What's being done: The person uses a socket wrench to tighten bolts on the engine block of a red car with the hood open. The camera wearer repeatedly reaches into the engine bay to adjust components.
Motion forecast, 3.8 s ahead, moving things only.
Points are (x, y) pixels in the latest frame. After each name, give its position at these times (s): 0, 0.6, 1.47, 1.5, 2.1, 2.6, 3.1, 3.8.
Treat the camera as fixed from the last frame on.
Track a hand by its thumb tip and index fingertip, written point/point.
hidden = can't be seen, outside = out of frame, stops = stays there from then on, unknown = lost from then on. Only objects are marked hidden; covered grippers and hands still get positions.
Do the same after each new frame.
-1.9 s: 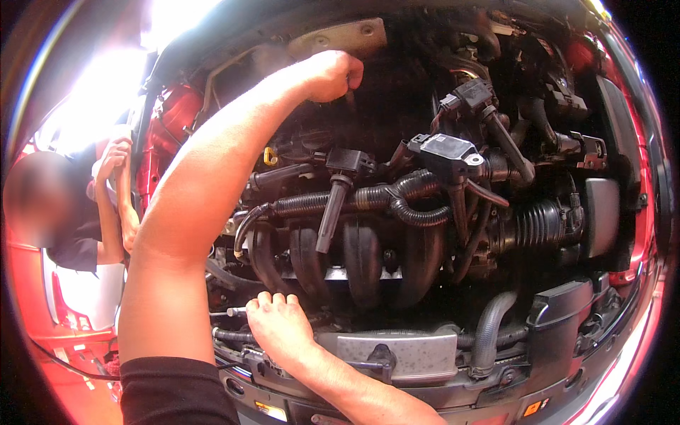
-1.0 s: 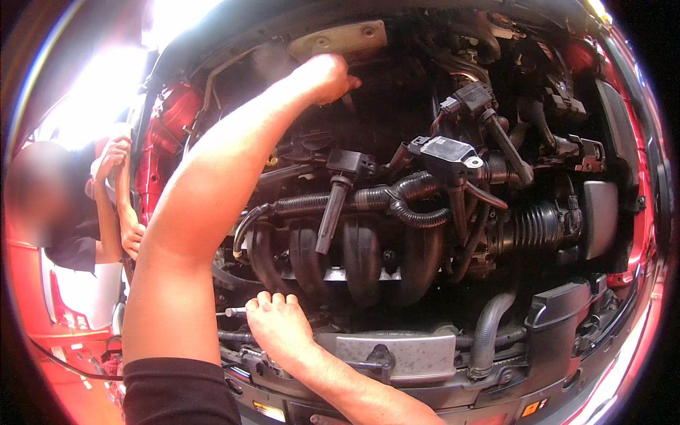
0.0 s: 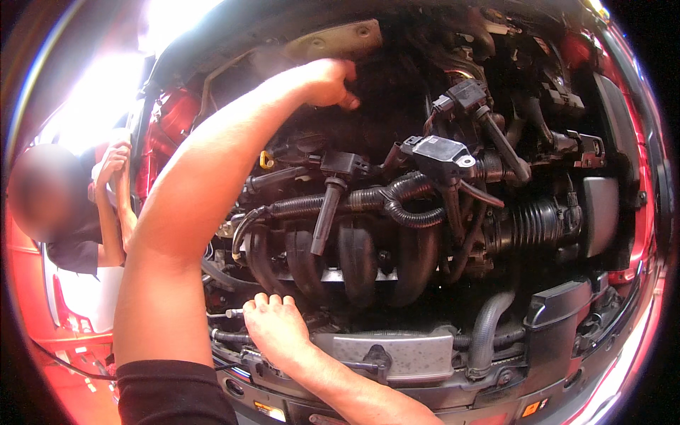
left hand: (348, 95)/(352, 80) (360, 102)/(352, 90) (337, 88)/(335, 82) (337, 89)/(336, 83) (358, 96)/(341, 88) (339, 104)/(340, 101) (329, 108)/(328, 105) (328, 107)/(328, 102)

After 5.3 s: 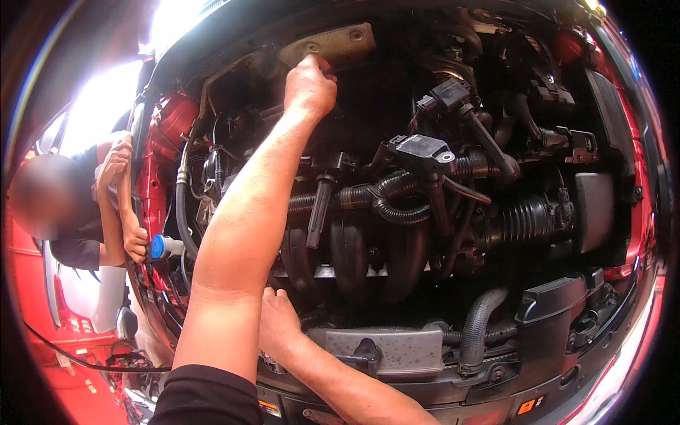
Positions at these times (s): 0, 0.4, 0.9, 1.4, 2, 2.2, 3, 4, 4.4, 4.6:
long metal spark plug socket wrench: (330, 76) (349, 66) (386, 76) (381, 82) (386, 71) (376, 68) (300, 75) (268, 202) (278, 199) (273, 200)
left hand: (332, 77)/(324, 67) (344, 22)/(332, 11) (392, 48)/(381, 39) (388, 67)/(385, 67) (393, 58)/(381, 45) (388, 73)/(375, 59) (253, 34)/(257, 30) (353, 105)/(354, 112) (337, 95)/(343, 97) (336, 100)/(344, 102)
right hand: (249, 312)/(253, 306) (252, 313)/(257, 310) (237, 313)/(239, 310) (247, 315)/(251, 310) (251, 309)/(255, 305) (245, 308)/(249, 303) (254, 259)/(277, 218) (262, 239)/(273, 227) (271, 233)/(275, 225) (266, 234)/(270, 227)

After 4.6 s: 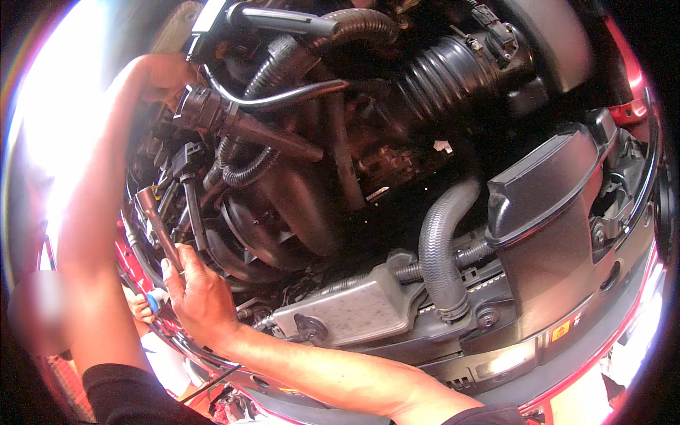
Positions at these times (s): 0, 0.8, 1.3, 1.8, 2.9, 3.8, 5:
long metal spark plug socket wrench: (160, 231) (167, 231) (170, 229) (170, 231) (173, 231) (175, 234) (130, 177)
left hand: (185, 92)/(197, 85) (192, 81)/(192, 83) (197, 85)/(202, 89) (193, 91)/(199, 89) (198, 93)/(199, 93) (197, 96)/(211, 86) (86, 149)/(94, 132)
right hand: (169, 263)/(176, 251) (173, 263)/(178, 256) (174, 262)/(182, 251) (175, 264)/(182, 254) (176, 264)/(185, 253) (176, 266)/(184, 258) (169, 246)/(213, 183)

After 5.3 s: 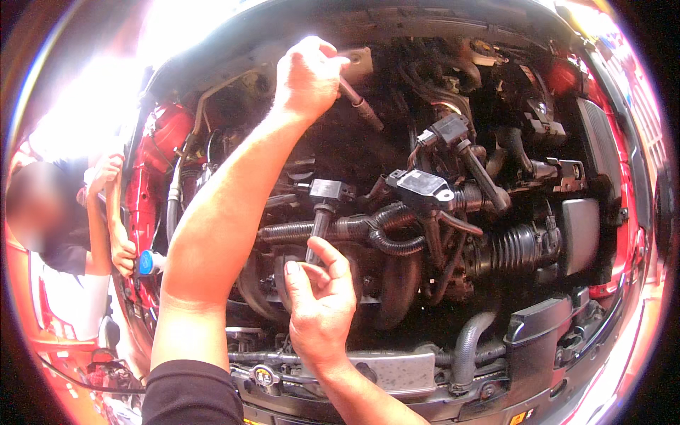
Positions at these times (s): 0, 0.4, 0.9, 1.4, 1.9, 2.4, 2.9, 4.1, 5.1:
long metal spark plug socket wrench: (354, 98) (375, 103) (379, 110) (381, 117) (378, 116) (380, 114) (378, 112) (380, 118) (382, 118)
left hand: (343, 62)/(333, 55) (379, 76)/(367, 63) (388, 111)/(380, 97) (394, 104)/(383, 95) (383, 106)/(366, 102) (399, 104)/(385, 94) (384, 98)/(368, 93) (400, 112)/(392, 96) (392, 101)/(387, 102)
right hand: (287, 268)/(309, 245) (287, 268)/(301, 249) (281, 267)/(292, 252) (281, 266)/(287, 253) (279, 271)/(284, 258) stops

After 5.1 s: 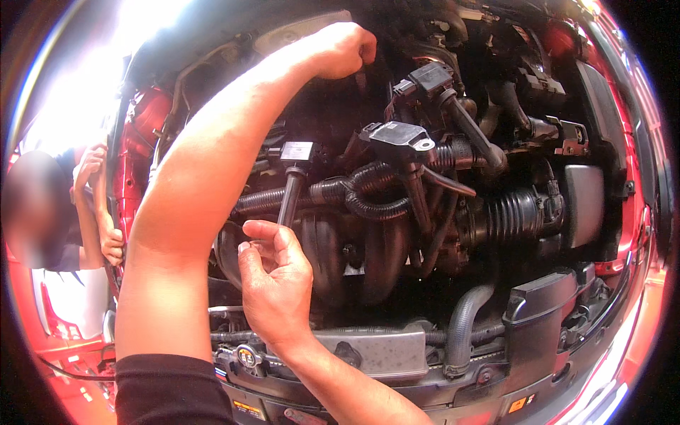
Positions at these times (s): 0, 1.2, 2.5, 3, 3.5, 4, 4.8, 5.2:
left hand: (369, 58)/(365, 60) (370, 61)/(357, 44) (374, 76)/(379, 68) (369, 76)/(360, 71) (365, 77)/(355, 74) (340, 87)/(336, 84) (362, 95)/(349, 86) (359, 91)/(344, 87)
right hand: (246, 248)/(249, 232) (247, 249)/(248, 236) (240, 254)/(242, 239) (235, 256)/(234, 243) (233, 260)/(232, 245) (226, 261)/(224, 245) (236, 249)/(233, 234) (232, 253)/(228, 238)

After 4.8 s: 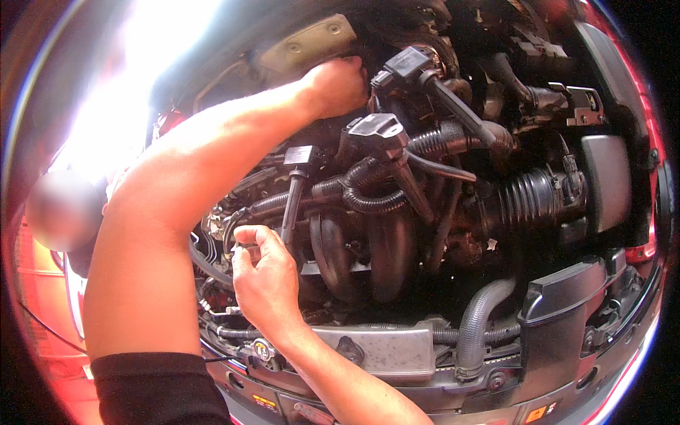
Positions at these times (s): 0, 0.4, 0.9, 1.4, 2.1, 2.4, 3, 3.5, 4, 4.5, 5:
long metal spark plug socket wrench: hidden hidden hidden (313, 53) (278, 192) (263, 200) (239, 203) (242, 209) (247, 207) (252, 209) (252, 203)
left hand: (360, 95)/(347, 88) (356, 91)/(343, 89) (355, 81)/(359, 77) (291, 31)/(293, 26) (286, 112)/(276, 113) (276, 128)/(280, 117) (250, 144)/(264, 146) (244, 143)/(265, 134) (249, 143)/(267, 139) (257, 146)/(264, 145) (212, 151)/(252, 142)
right hand: (245, 250)/(242, 237) (242, 253)/(239, 241) (242, 261)/(240, 249) (245, 263)/(247, 246) (245, 241)/(256, 237) (236, 246)/(246, 243) (236, 247)/(244, 238) (234, 248)/(243, 244) (236, 246)/(245, 245) (241, 249)/(248, 245) (249, 247)/(261, 224)

